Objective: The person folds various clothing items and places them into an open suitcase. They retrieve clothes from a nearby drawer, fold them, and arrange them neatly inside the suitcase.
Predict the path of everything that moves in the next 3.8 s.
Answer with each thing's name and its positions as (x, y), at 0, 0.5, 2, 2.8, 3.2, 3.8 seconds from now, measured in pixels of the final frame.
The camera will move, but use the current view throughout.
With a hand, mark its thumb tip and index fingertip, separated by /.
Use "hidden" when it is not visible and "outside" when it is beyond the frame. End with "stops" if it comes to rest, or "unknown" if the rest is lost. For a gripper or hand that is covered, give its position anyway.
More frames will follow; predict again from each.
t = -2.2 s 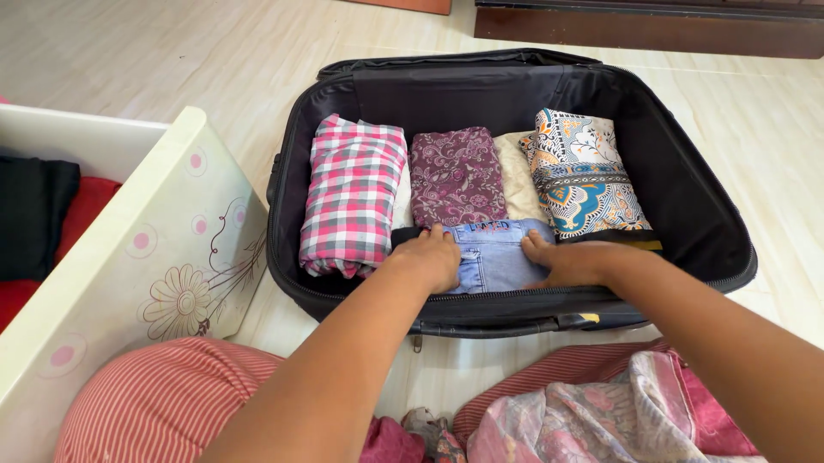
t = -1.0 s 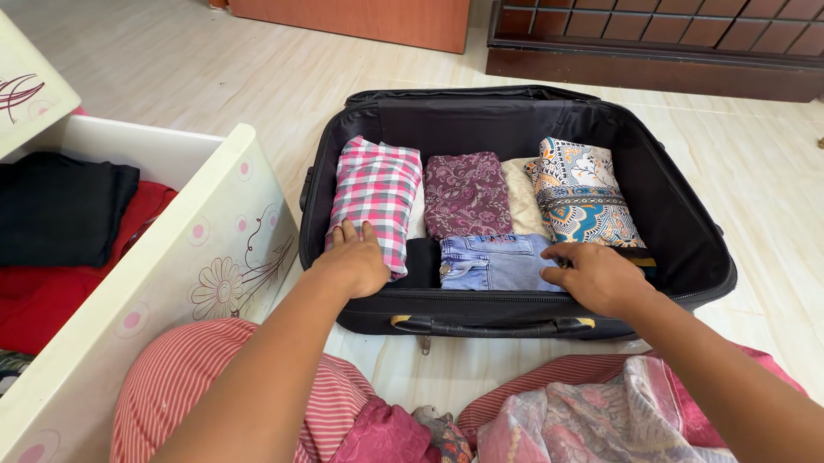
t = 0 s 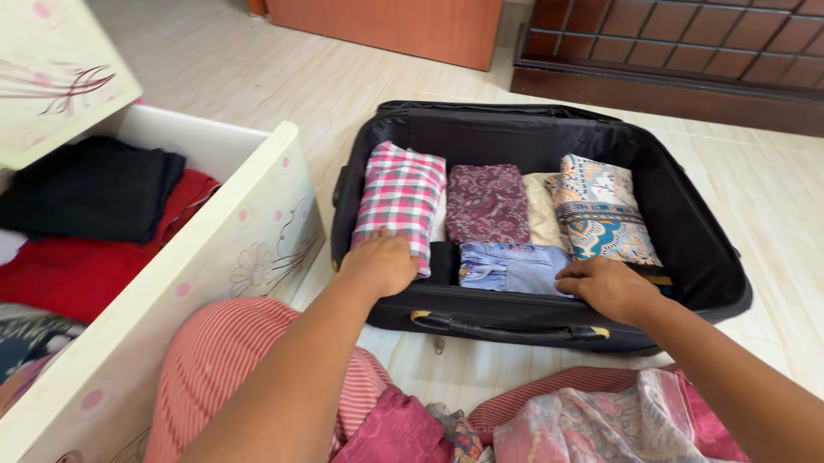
left hand: (410, 262)/(396, 243) (366, 240)/(371, 229) outside outside outside outside
right hand: (563, 286)/(561, 283) (448, 245)/(445, 231) (33, 393)/(32, 374) outside/(52, 461) outside/(2, 330) outside

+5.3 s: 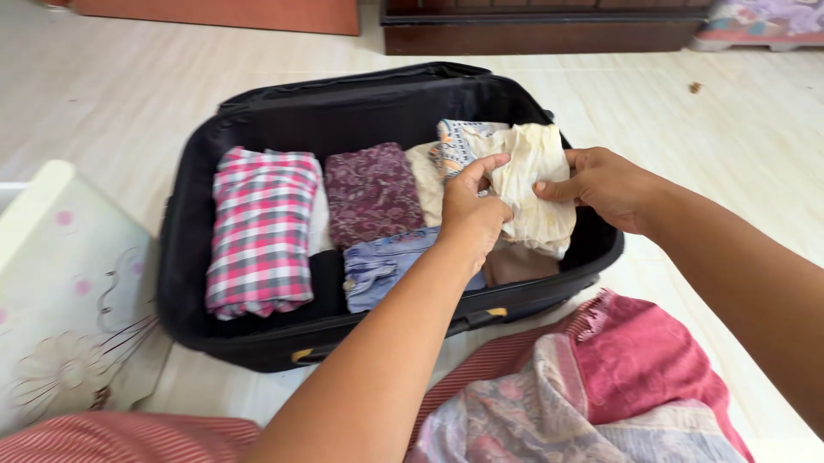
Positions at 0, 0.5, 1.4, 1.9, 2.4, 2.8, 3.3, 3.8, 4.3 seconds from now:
small cream garment: (533, 188) (551, 226) (542, 228) (541, 238) (536, 245) (535, 250) (525, 244) (529, 260) hidden
left hand: (510, 216)/(508, 160) (544, 250)/(521, 198) (543, 235)/(523, 221) (520, 248)/(528, 214) (517, 257)/(515, 227) (518, 254)/(515, 224) (512, 277)/(500, 230) (392, 260)/(397, 221) (174, 278)/(161, 217)
right hand: (532, 188)/(529, 173) (559, 237)/(542, 193) (556, 268)/(537, 216) (555, 273)/(533, 212) (558, 266)/(525, 218) (553, 269)/(525, 218) (553, 275)/(529, 225) (454, 264)/(436, 200) (185, 283)/(162, 214)

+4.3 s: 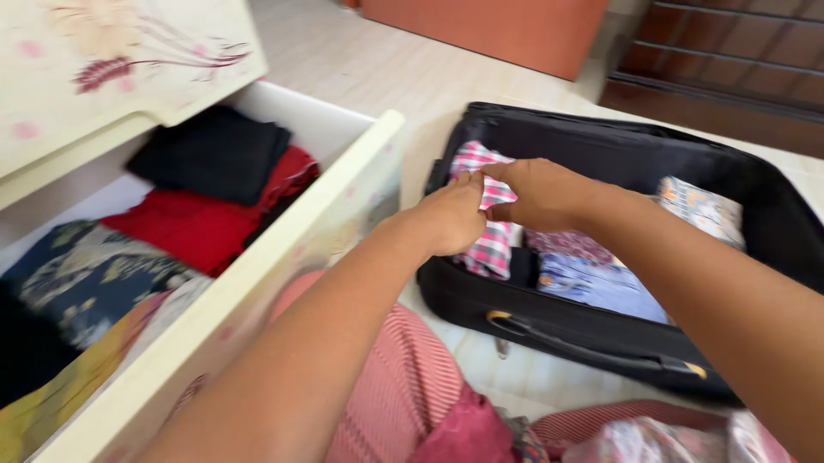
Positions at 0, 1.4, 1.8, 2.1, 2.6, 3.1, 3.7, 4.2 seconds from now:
white patterned cloth with yellow and lilac border: (109, 360) (109, 360) (135, 382) (165, 377) (157, 374) (168, 373) (163, 375) (107, 359)
left hand: (475, 214)/(473, 172) (103, 317)/(93, 294) (91, 362)/(109, 355) (134, 373)/(124, 378) (143, 369)/(122, 344) (156, 368)/(140, 302) (158, 364)/(144, 305) (96, 372)/(117, 313)
right hand: (488, 219)/(481, 170) (141, 307)/(119, 271) (195, 323)/(194, 280) (232, 319)/(250, 280) (192, 319)/(193, 303) (208, 314)/(237, 280) (204, 318)/(229, 303) (139, 298)/(103, 293)

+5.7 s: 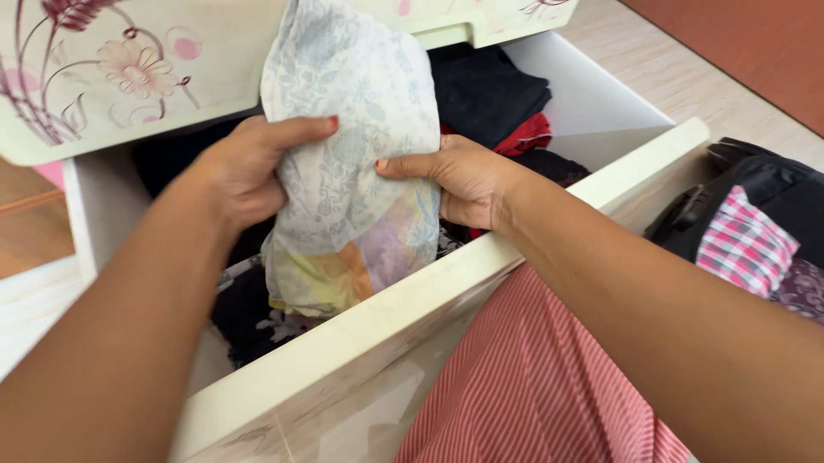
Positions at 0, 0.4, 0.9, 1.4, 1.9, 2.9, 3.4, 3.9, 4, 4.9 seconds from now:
white patterned cloth with yellow and lilac border: (350, 161) (431, 141) (634, 122) outside outside outside outside outside outside outside
left hand: (333, 131)/(350, 125) (400, 106)/(417, 97) (640, 66)/(654, 43) outside outside outside outside outside outside outside
right hand: (381, 167)/(367, 152) (484, 113)/(466, 92) (740, 106)/(699, 67) outside outside outside outside outside outside outside

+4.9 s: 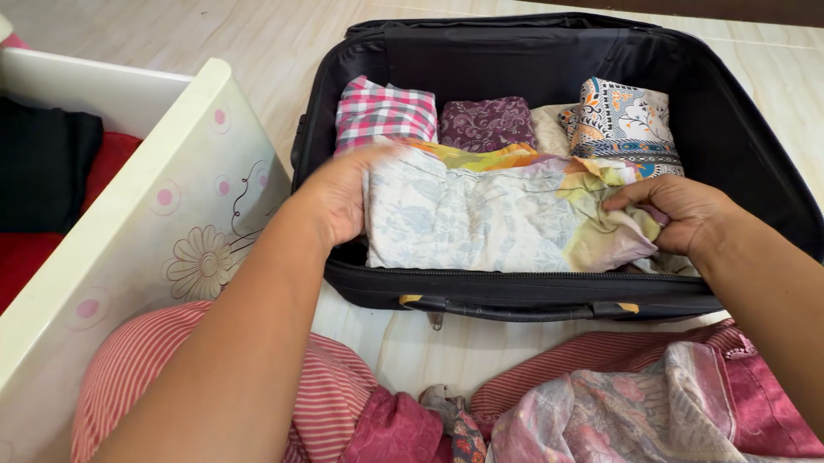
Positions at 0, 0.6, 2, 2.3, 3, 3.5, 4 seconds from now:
white patterned cloth with yellow and lilac border: (502, 212) (496, 212) (485, 198) (439, 200) (452, 199) (439, 200) (431, 181)
left hand: (391, 145)/(416, 158) (390, 179)/(375, 148) (540, 240)/(529, 210) (495, 187)/(458, 142) (463, 206)/(458, 170) (472, 196)/(472, 162) (447, 143)/(435, 159)
right hand: (606, 195)/(598, 185) (590, 202)/(597, 186) (572, 157)/(554, 152) (497, 145)/(499, 142) (524, 167)/(528, 163) (490, 195)/(492, 199) (436, 191)/(444, 161)

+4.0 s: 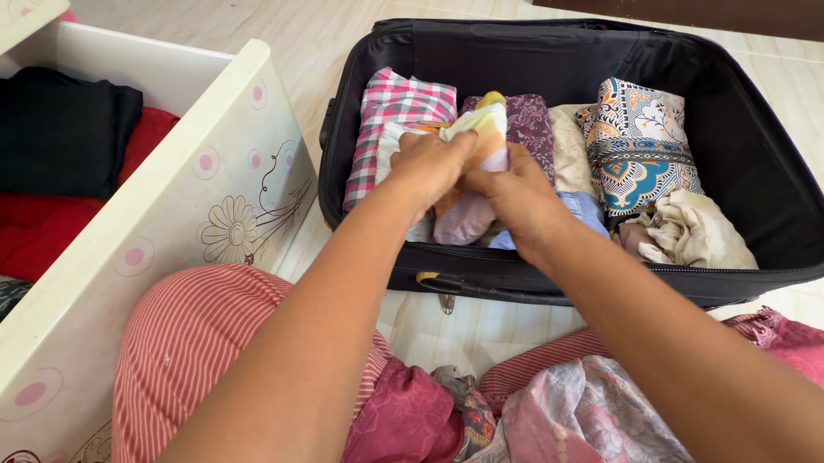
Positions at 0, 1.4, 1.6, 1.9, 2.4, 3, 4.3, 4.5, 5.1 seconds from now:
white patterned cloth with yellow and lilac border: (457, 167) (461, 142) (483, 136) (501, 128) (506, 140) (503, 136) (507, 153) (501, 158) (518, 149)
left hand: (475, 131)/(460, 149) (429, 147)/(449, 135) (442, 139)/(463, 133) (490, 164)/(491, 137) (500, 204)/(502, 166) (493, 207)/(492, 163) (493, 213)/(490, 167) (493, 216)/(494, 168) (497, 207)/(503, 175)
right hand: (464, 174)/(471, 149) (501, 124)/(472, 123) (518, 125)/(495, 121) (535, 127)/(511, 119) (584, 48)/(578, 44) (561, 39)/(557, 42) (555, 36)/(566, 14) (504, 35)/(512, 20) (495, 21)/(508, 18)

